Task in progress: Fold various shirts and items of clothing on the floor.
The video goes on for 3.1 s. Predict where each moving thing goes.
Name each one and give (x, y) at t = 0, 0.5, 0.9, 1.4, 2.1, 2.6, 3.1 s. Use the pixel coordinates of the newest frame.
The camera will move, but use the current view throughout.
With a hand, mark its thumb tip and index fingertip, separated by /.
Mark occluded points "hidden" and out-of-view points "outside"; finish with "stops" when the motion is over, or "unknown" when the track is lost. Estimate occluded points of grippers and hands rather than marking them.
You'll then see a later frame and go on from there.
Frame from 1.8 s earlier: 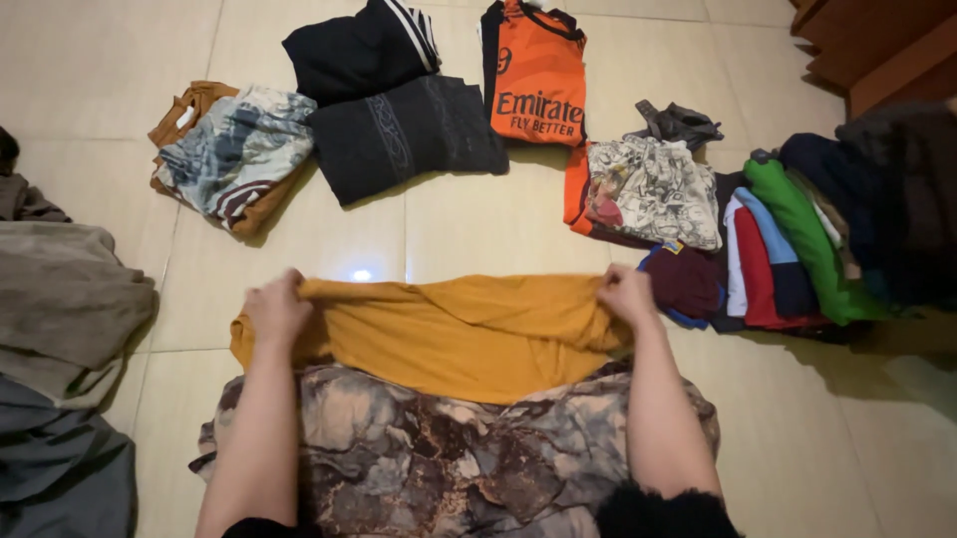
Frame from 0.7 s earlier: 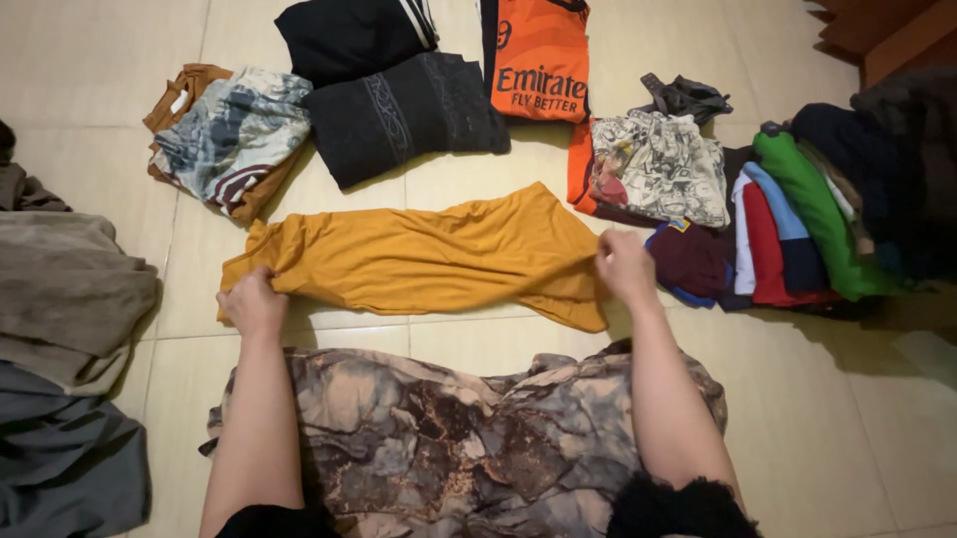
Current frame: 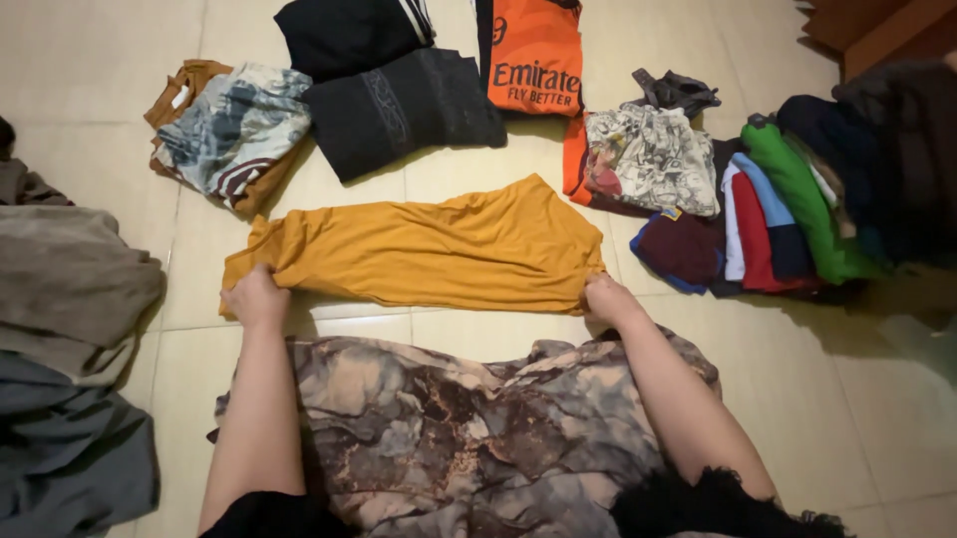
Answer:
mustard yellow shirt: (426, 254) (442, 258) (460, 315) (436, 336) (441, 304) stops
left hand: (274, 288)/(273, 272) (224, 236)/(218, 207) (231, 277)/(236, 257) (255, 287)/(254, 277) (294, 275)/(284, 270) (289, 276)/(277, 275) (265, 275)/(256, 282)
right hand: (584, 318)/(584, 307) (712, 252)/(706, 245) (741, 287)/(749, 284) (688, 317)/(680, 315) (581, 345)/(590, 332) (587, 323)/(590, 316) (611, 282)/(609, 290)

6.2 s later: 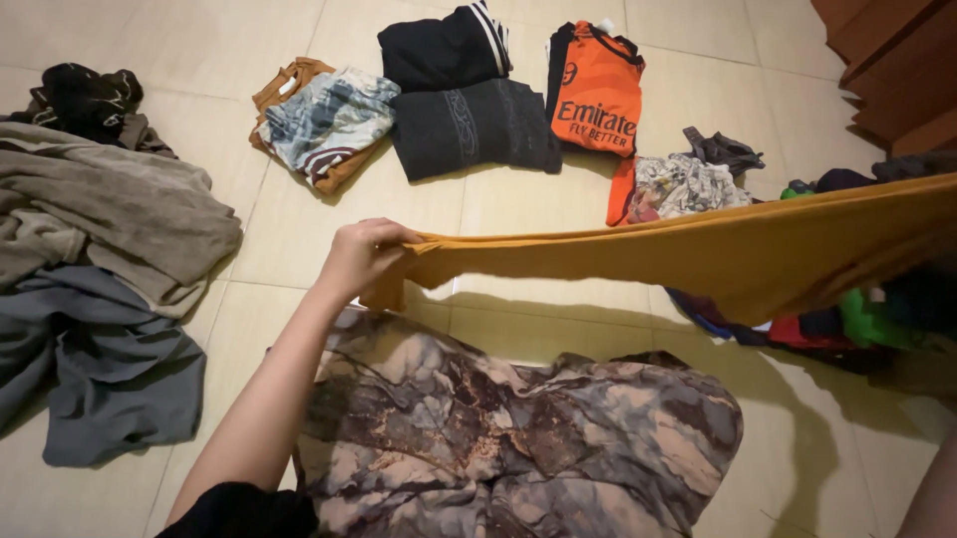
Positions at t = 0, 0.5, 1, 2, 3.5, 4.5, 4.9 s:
mustard yellow shirt: (688, 257) (617, 267) (571, 261) (445, 252) (517, 269) (515, 269) (519, 285)
left hand: (403, 249)/(411, 234) (365, 247)/(365, 230) (267, 179)/(269, 165) (274, 273)/(238, 280) (481, 221)/(483, 192) (424, 226)/(423, 218) (433, 232)/(432, 224)

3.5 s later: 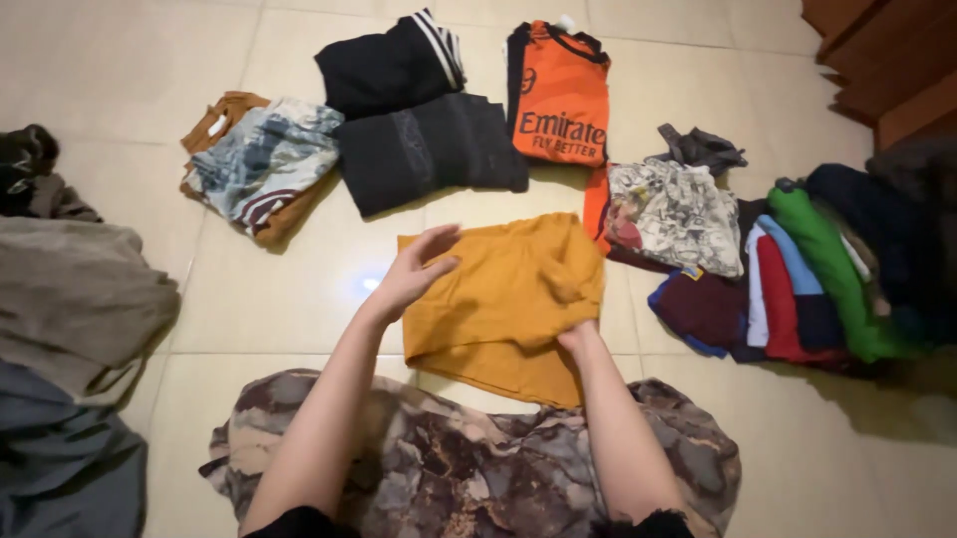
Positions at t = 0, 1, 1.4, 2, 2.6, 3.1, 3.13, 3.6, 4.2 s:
mustard yellow shirt: (501, 306) (500, 301) (506, 314) (517, 300) (507, 296) (573, 355) (572, 358) (549, 281) (515, 280)
left hand: (453, 267)/(454, 232) (398, 264)/(396, 255) (410, 265)/(409, 256) (417, 216)/(419, 225) (434, 203)/(436, 171) (445, 313)/(454, 266) (444, 314)/(453, 266) (466, 155)/(459, 146) (422, 326)/(426, 326)
right hand: (577, 273)/(552, 269) (480, 338)/(478, 341) (426, 355)/(430, 357) (575, 311)/(569, 303) (697, 210)/(693, 197) (735, 310)/(731, 259) (740, 321)/(734, 267) (706, 172)/(707, 149) (551, 371)/(548, 362)

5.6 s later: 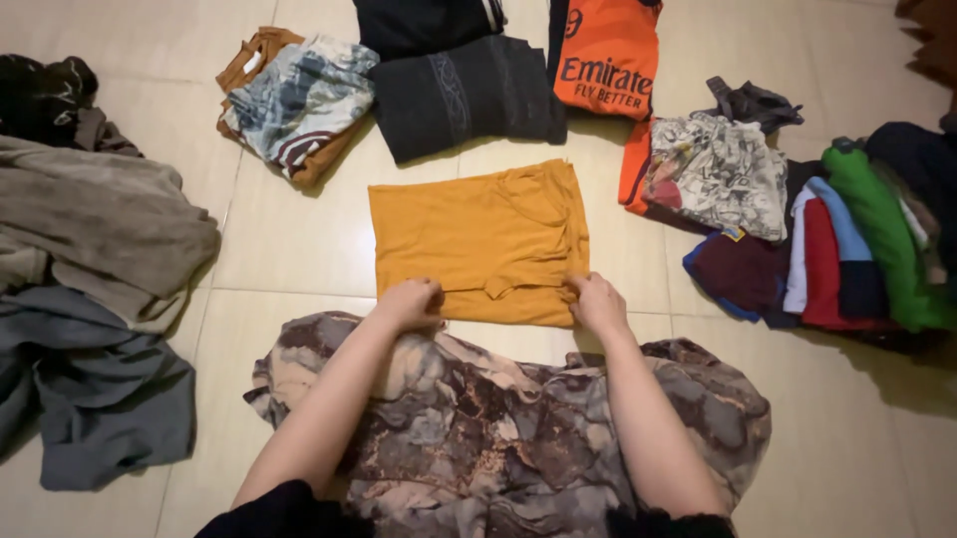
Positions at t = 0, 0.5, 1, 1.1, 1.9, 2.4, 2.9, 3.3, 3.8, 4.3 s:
mustard yellow shirt: (478, 244) (483, 241) (476, 242) (477, 244) (485, 237) (536, 230) (519, 233) (510, 283) stops
left hand: (441, 320)/(436, 302) (432, 305)/(429, 300) (403, 294)/(396, 292) (407, 310)/(397, 300) (400, 283)/(394, 285) (551, 218)/(553, 189) (502, 263)/(491, 256) (477, 268)/(469, 258) (477, 253)/(465, 245) (460, 271)/(443, 272)
right hand: (571, 309)/(568, 279) (580, 283)/(583, 270) (564, 267)/(578, 273) (564, 266)/(577, 272) (476, 297)/(489, 262) (490, 270)/(492, 276) (529, 278)/(524, 274) (564, 291)/(560, 291) (557, 276)/(563, 278) (561, 264)/(571, 253)

